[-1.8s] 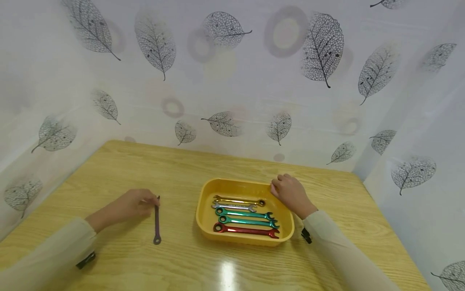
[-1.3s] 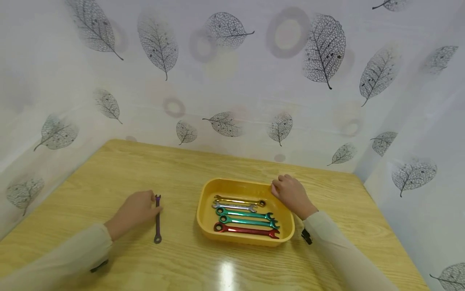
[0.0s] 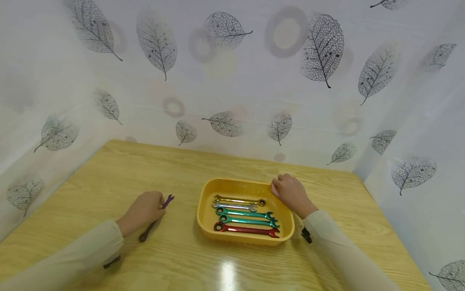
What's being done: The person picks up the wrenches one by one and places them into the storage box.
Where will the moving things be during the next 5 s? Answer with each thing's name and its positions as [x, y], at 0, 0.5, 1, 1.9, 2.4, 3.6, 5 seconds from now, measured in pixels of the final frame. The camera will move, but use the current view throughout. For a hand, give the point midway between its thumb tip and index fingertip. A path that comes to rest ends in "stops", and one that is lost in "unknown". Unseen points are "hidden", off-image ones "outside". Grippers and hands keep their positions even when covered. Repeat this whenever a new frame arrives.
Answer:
left hand: [163, 210] [158, 216] [158, 218] [156, 221] stops

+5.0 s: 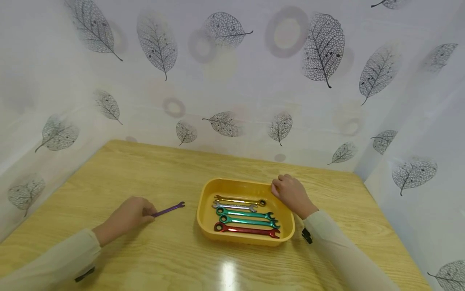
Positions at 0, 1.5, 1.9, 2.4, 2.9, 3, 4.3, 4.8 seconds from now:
purple wrench: [159, 213] [159, 203] [159, 198] [170, 185] [200, 184] [205, 185] [248, 212] [253, 214]
left hand: [154, 220] [152, 208] [151, 202] [162, 190] [191, 187] [196, 188] [240, 213] [247, 215]

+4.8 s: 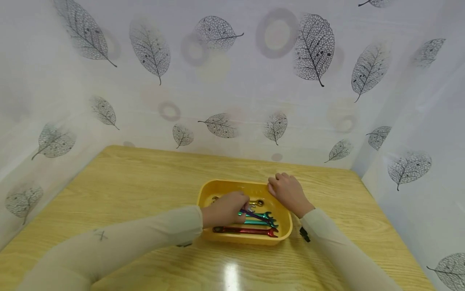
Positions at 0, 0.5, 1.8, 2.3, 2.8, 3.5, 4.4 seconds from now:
purple wrench: [250, 214] [252, 214] [251, 222] [250, 226] stops
left hand: [244, 215] [247, 216] [240, 223] [240, 227] [238, 227] [237, 228] [234, 215]

